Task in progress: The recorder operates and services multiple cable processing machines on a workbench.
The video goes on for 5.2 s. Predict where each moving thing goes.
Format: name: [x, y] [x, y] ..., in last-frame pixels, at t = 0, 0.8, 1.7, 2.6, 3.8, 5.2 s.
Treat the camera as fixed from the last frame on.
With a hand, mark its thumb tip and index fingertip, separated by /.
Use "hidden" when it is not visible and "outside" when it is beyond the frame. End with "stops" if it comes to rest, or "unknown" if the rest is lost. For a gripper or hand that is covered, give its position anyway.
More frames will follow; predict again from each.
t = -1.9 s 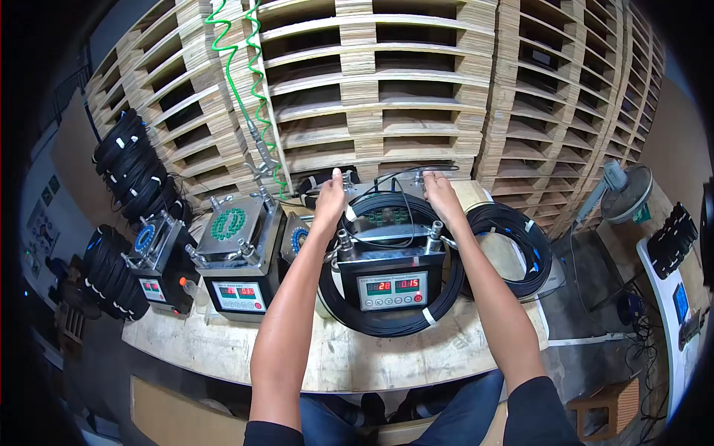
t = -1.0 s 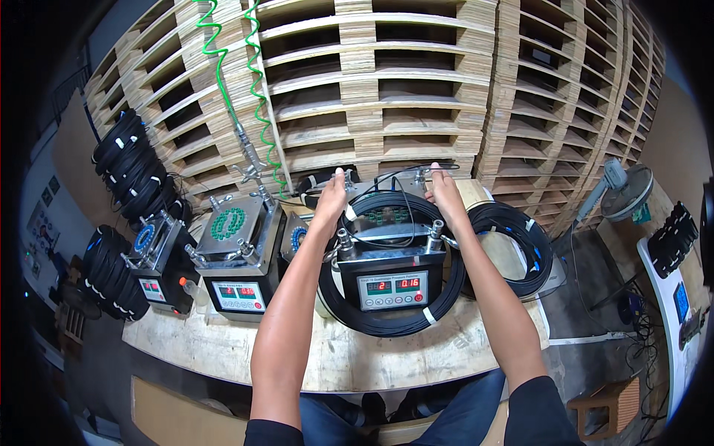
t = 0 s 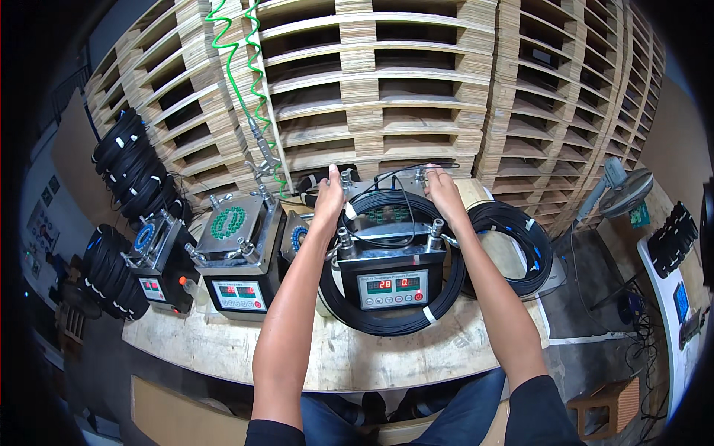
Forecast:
left hand: [333, 164]/[327, 178] [334, 169]/[328, 182] [331, 166]/[331, 183] [334, 167]/[343, 187] stops

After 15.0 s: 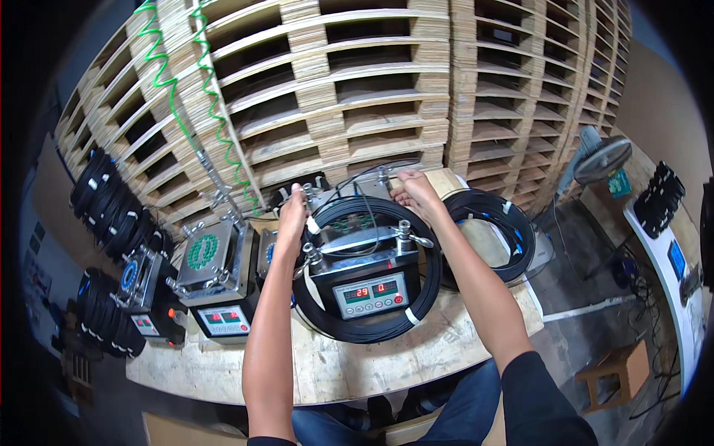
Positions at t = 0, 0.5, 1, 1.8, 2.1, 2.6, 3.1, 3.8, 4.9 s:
left hand: [296, 183]/[309, 201] [297, 185]/[305, 202] [299, 189]/[305, 200] [301, 192]/[299, 197] [299, 187]/[307, 194] [311, 176]/[317, 182] [301, 171]/[333, 185] [307, 272]/[298, 270] [324, 270]/[298, 246]
right hand: [398, 173]/[395, 177] [392, 170]/[388, 166] [394, 166]/[390, 160] [388, 177]/[382, 175] [393, 185]/[389, 176] [401, 184]/[395, 180] [393, 187]/[390, 179] [394, 182]/[390, 175] [420, 226]/[426, 232]

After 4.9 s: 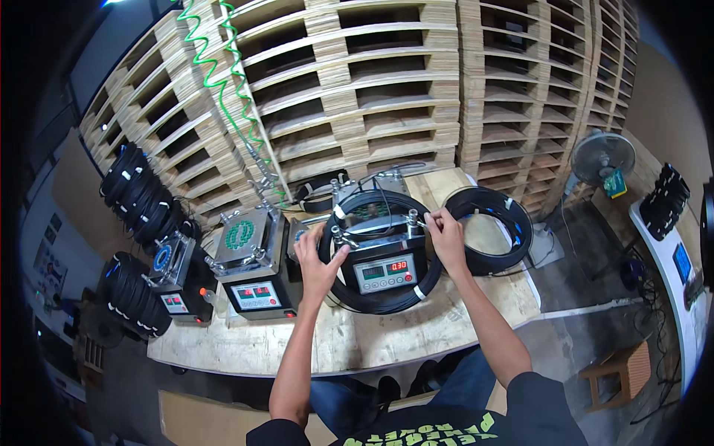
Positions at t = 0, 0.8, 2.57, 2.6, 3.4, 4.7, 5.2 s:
left hand: [345, 249]/[324, 229] [360, 249]/[327, 217] [358, 192]/[358, 186] [355, 191]/[357, 185] [351, 176]/[346, 173] [332, 280]/[329, 268] [326, 262]/[314, 254]
right hand: [425, 215]/[430, 220] [396, 238]/[396, 233] [376, 186]/[375, 179] [373, 186]/[372, 179] [393, 180]/[395, 180] [434, 255]/[436, 243] [443, 240]/[444, 228]

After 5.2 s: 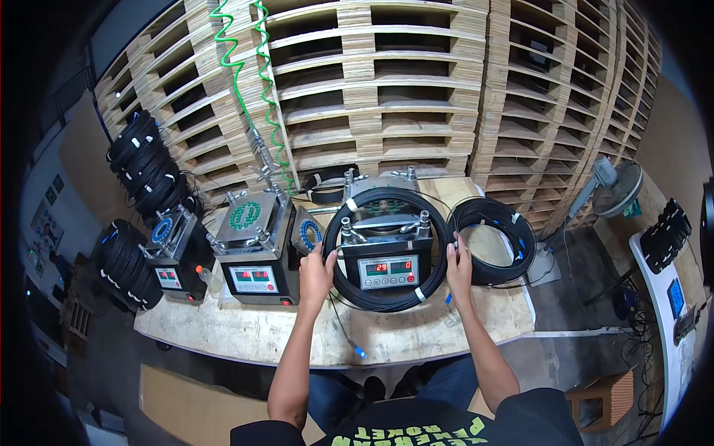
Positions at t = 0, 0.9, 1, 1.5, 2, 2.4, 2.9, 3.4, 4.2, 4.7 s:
black coiled fiber cable with white ties: [386, 250] [388, 247] [388, 247] [390, 307] [390, 352] stops
metal fixture plate with green connector holders: [384, 205] [384, 205] [384, 205] [384, 205] [384, 205] [384, 205] [380, 200] [375, 180] [367, 170] [350, 162]
left hand: [334, 253]/[321, 244] [336, 259]/[321, 239] [336, 257]/[324, 237] [332, 316]/[320, 290] [345, 356]/[335, 339] [336, 353]/[321, 345] [354, 208]/[347, 199] [357, 208]/[353, 196] [343, 197]/[338, 199] [344, 195]/[344, 197]
right hand: [452, 246]/[454, 234] [435, 257]/[447, 244] [436, 255]/[448, 241] [452, 318]/[457, 309] [437, 359]/[445, 350] [451, 345]/[460, 340] [412, 190]/[416, 202] [402, 157]/[402, 167] [415, 189]/[410, 185] [417, 193]/[410, 194]

